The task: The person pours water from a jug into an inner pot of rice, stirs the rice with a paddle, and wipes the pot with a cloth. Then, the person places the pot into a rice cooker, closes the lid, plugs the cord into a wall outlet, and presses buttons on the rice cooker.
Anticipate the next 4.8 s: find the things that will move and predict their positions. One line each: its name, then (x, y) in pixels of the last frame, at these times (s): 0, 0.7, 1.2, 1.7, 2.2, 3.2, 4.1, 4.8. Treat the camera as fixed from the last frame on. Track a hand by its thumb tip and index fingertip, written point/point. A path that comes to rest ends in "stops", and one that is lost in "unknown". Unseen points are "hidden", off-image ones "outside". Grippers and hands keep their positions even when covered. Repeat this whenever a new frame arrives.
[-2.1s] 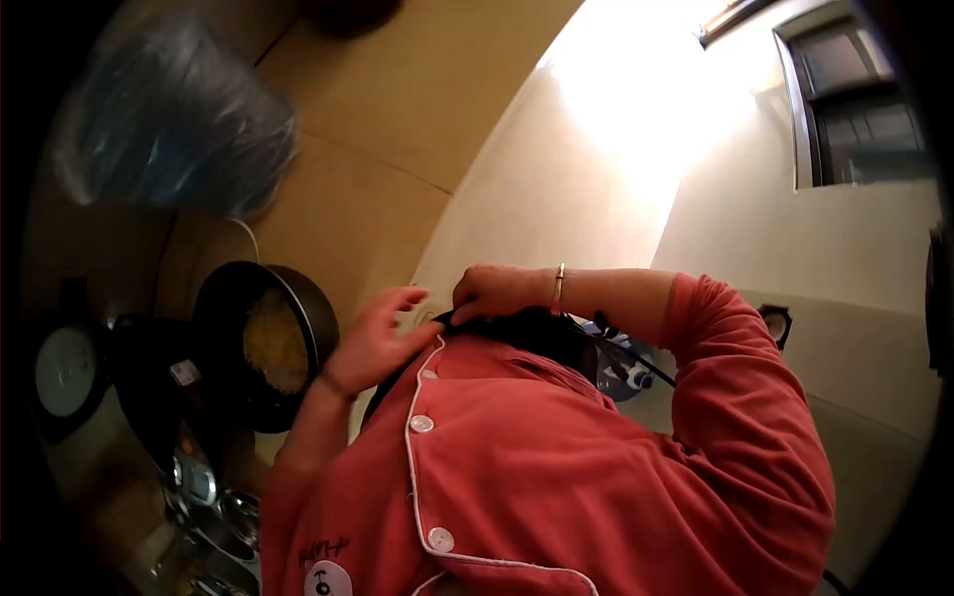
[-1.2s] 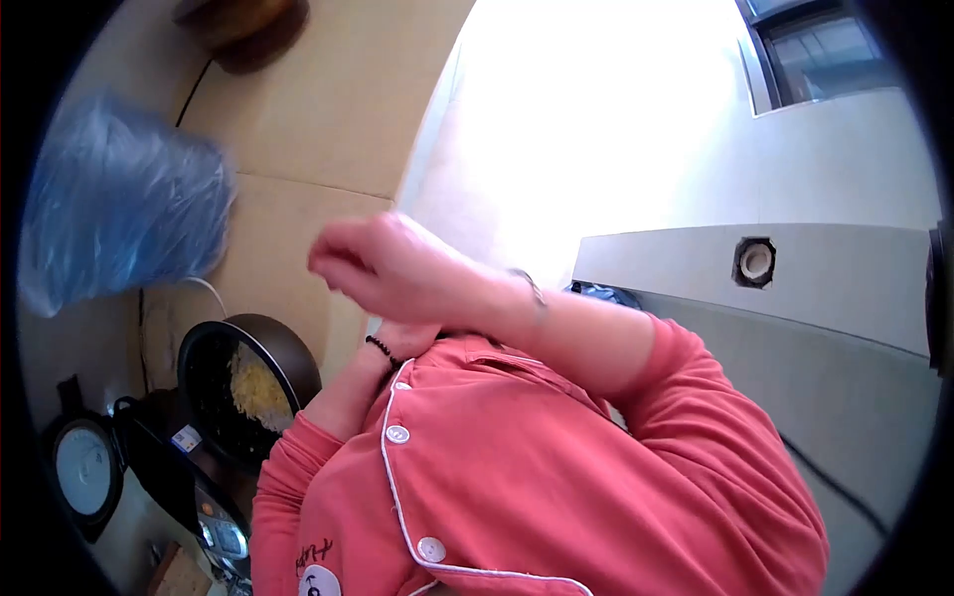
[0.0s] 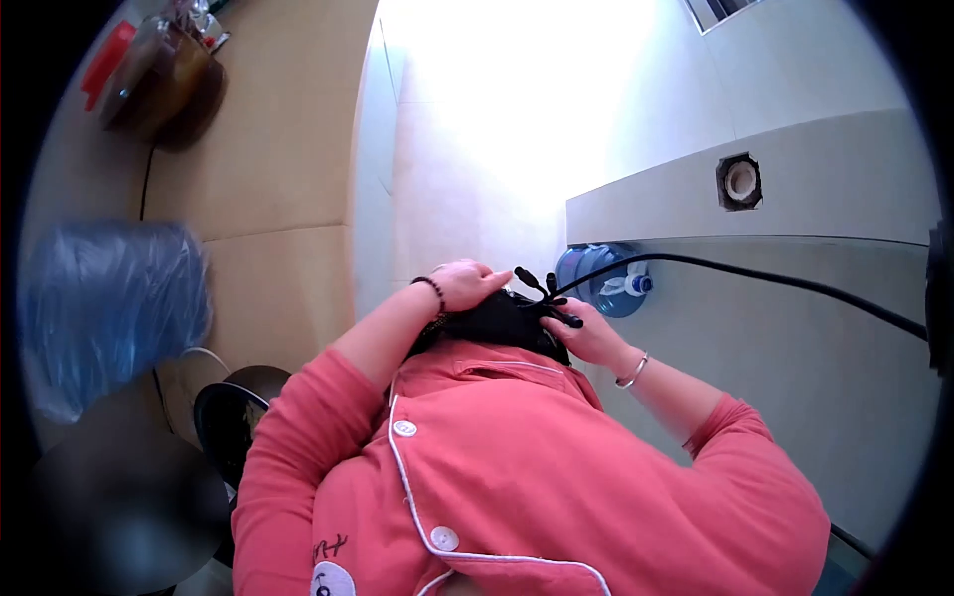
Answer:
left hand: (500, 282)/(491, 278) (410, 323)/(409, 320) (434, 413)/(432, 414) (476, 488)/(475, 479) (504, 470)/(484, 461) (517, 470)/(516, 477) (525, 475)/(517, 478) (526, 462)/(518, 469)
right hand: (545, 320)/(544, 313) (463, 298)/(452, 294) (455, 341)/(449, 346) (471, 401)/(460, 403) (493, 416)/(474, 420) (516, 440)/(504, 445) (494, 443)/(473, 440) (511, 433)/(479, 437)

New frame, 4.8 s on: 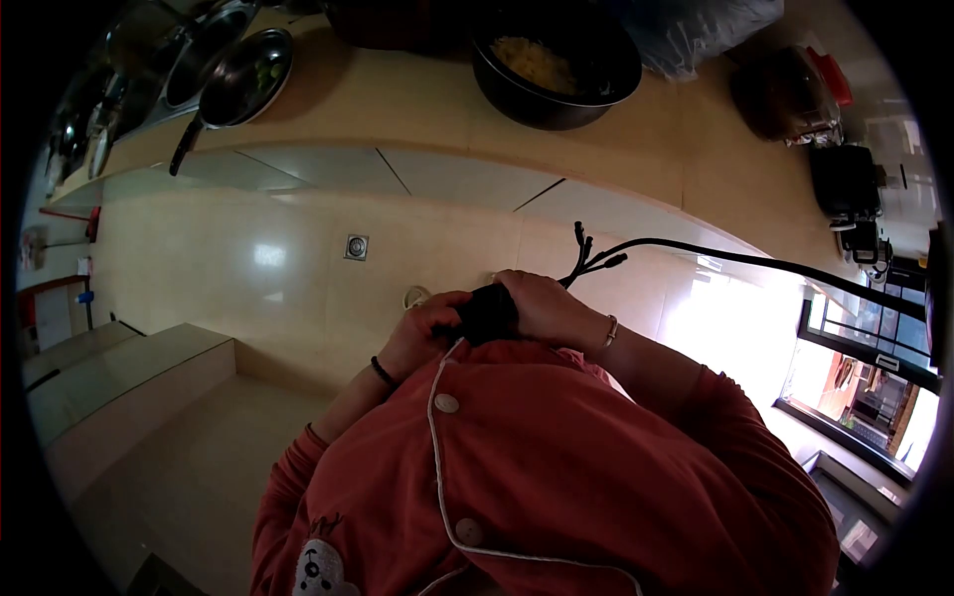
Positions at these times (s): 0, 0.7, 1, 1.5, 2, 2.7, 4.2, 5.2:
right hand: (504, 325)/(501, 287) (501, 324)/(496, 279) (500, 323)/(492, 281) (500, 320)/(489, 289) (496, 323)/(485, 292) (492, 290)/(488, 263) (516, 314)/(523, 260) (493, 300)/(494, 278)

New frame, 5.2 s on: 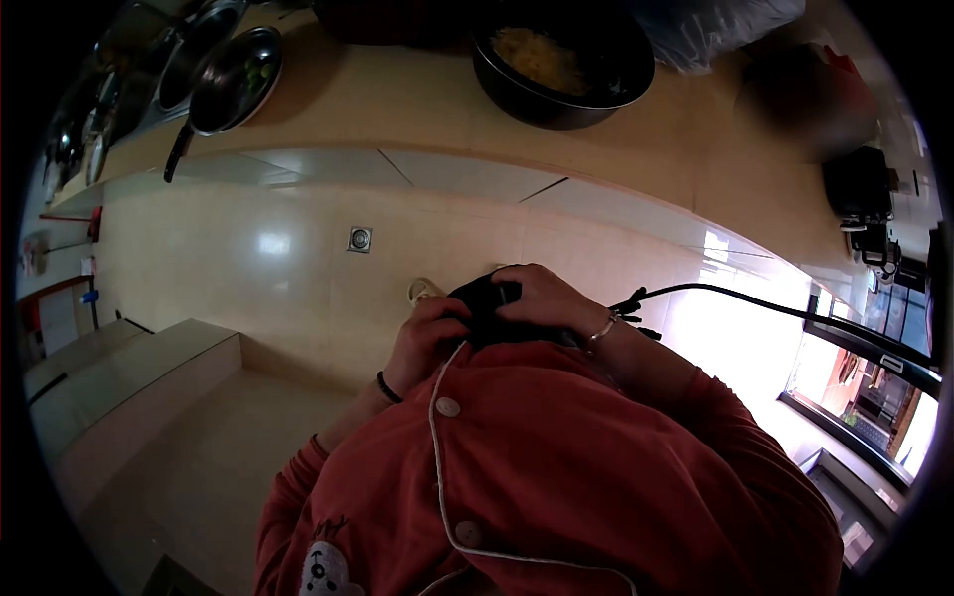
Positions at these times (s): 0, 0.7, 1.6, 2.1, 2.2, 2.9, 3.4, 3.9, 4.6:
left hand: (469, 347)/(464, 336) (465, 346)/(459, 340) (454, 341)/(461, 338) (470, 330)/(478, 296) (474, 336)/(478, 299) (468, 330)/(464, 308) (469, 334)/(471, 308) (487, 314)/(477, 269) (484, 314)/(473, 271)
right hand: (494, 313)/(496, 288) (496, 286)/(510, 296) (508, 268)/(508, 288) (513, 266)/(510, 293) (508, 267)/(505, 294) (503, 304)/(511, 298) (495, 285)/(503, 295) (497, 268)/(492, 294) (495, 261)/(492, 291)

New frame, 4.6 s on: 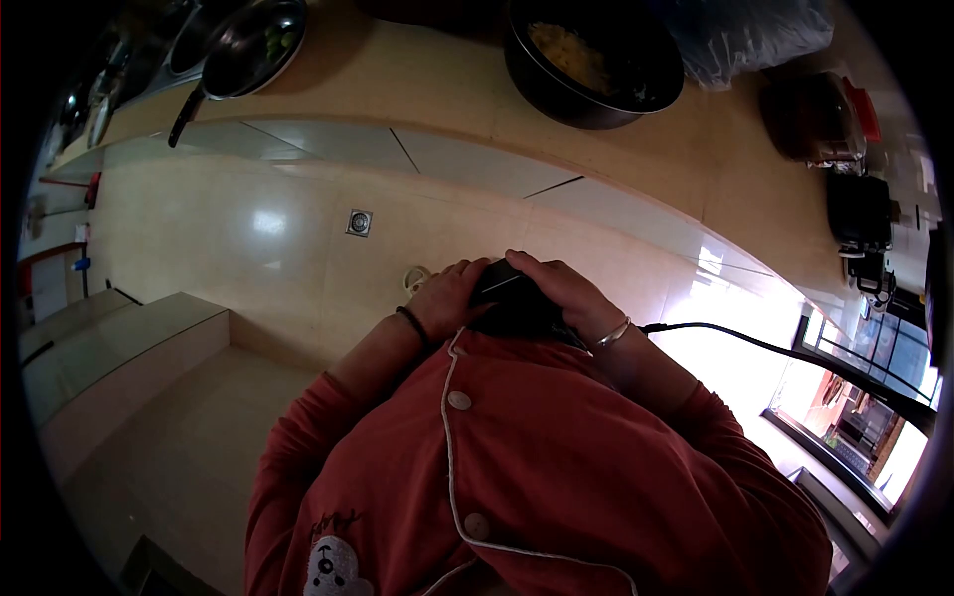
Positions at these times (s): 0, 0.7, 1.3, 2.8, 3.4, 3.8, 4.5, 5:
left hand: (495, 306)/(486, 261) (489, 308)/(489, 259) (494, 318)/(504, 274) (493, 322)/(494, 271) (462, 289)/(464, 279) (464, 289)/(465, 281) (442, 283)/(440, 286) (441, 317)/(441, 311)
right hand: (512, 253)/(504, 283) (516, 262)/(509, 287) (530, 318)/(523, 269) (517, 320)/(514, 271) (509, 314)/(480, 295) (523, 313)/(499, 270) (520, 276)/(515, 256) (463, 317)/(471, 300)

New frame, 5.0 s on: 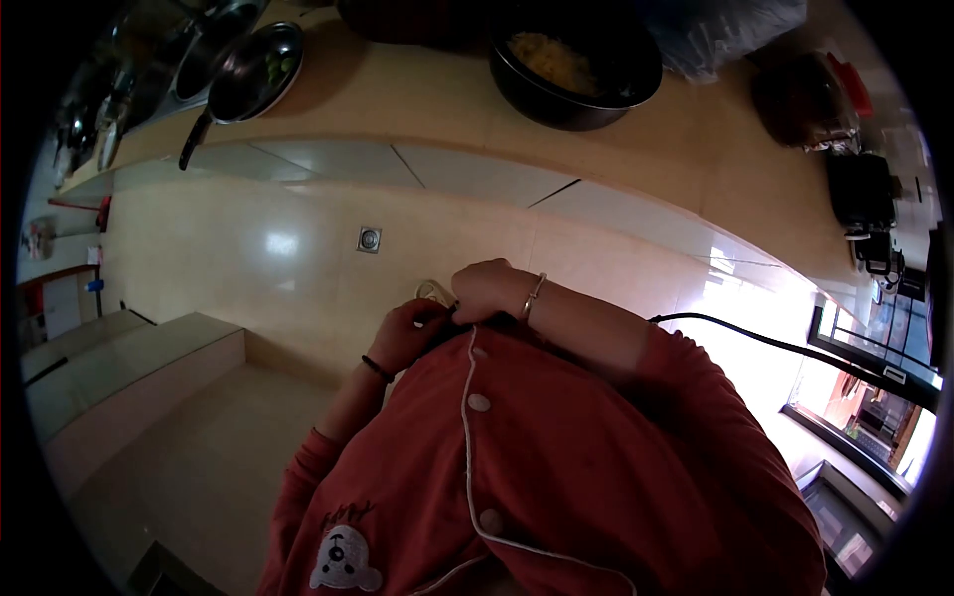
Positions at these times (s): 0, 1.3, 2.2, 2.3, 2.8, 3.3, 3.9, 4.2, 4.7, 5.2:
left hand: (443, 320)/(444, 315) (466, 329)/(461, 318) (476, 315)/(477, 306) (475, 316)/(476, 308) (467, 316)/(465, 306) (475, 305)/(477, 298) (575, 330)/(577, 322) (476, 320)/(478, 311) (397, 369)/(405, 358) (422, 345)/(423, 337)
right hand: (464, 319)/(472, 303) (470, 313)/(475, 308) (495, 311)/(515, 304) (515, 308)/(538, 301) (594, 306)/(618, 301) (605, 284)/(619, 275) (561, 318)/(560, 317) (596, 357)/(582, 358) (608, 362)/(597, 361) (644, 387)/(633, 382)

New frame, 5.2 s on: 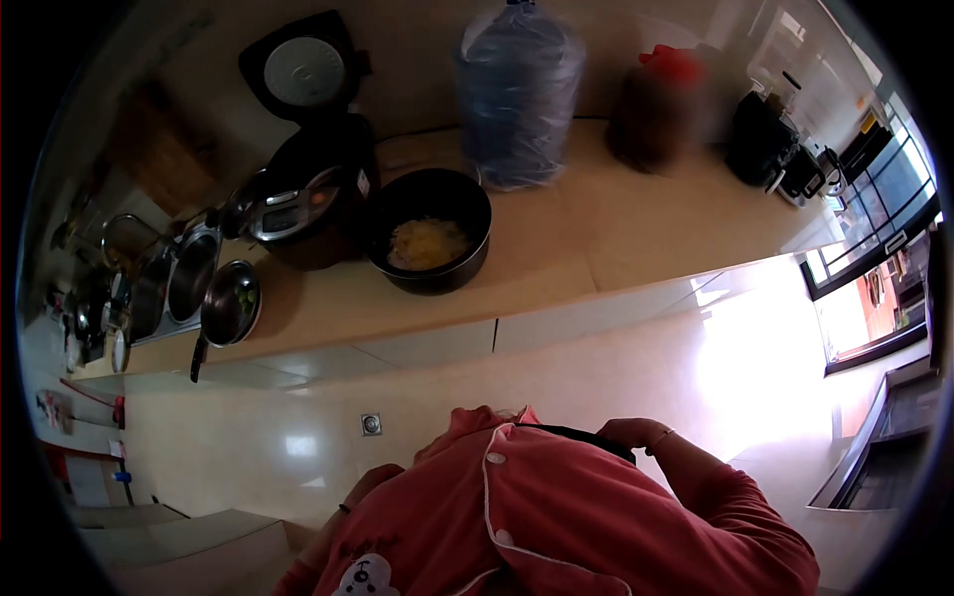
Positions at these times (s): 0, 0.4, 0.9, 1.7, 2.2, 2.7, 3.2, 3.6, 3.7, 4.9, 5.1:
black inner pot of rice: (429, 231) (429, 231) (429, 230) (537, 267) (581, 336) (601, 343) (620, 382) (626, 403) (627, 403) (611, 410) (610, 410)
large blue water jug in plastic wrap: (517, 98) (517, 98) (517, 98) (517, 98) (522, 98) (523, 146) (546, 219) (552, 223) (556, 221) (532, 224) (529, 221)
left hand: (403, 484)/(405, 480) (475, 406)/(468, 408) (399, 266)/(390, 275) (501, 37)/(483, 17) outside (555, 189)/(557, 138) (611, 332)/(629, 322) (619, 343)/(631, 335) (626, 338)/(637, 332) (613, 387)/(618, 384) (610, 386)/(616, 383)
right hand: (601, 455)/(595, 455) (623, 488)/(613, 482) (523, 321)/(535, 336) (564, 302)/(559, 298) (592, 387)/(585, 385) (626, 397)/(617, 390) (639, 435)/(631, 425) (642, 452)/(643, 440) (640, 454)/(639, 442) (625, 453)/(635, 448) (624, 454)/(635, 448)

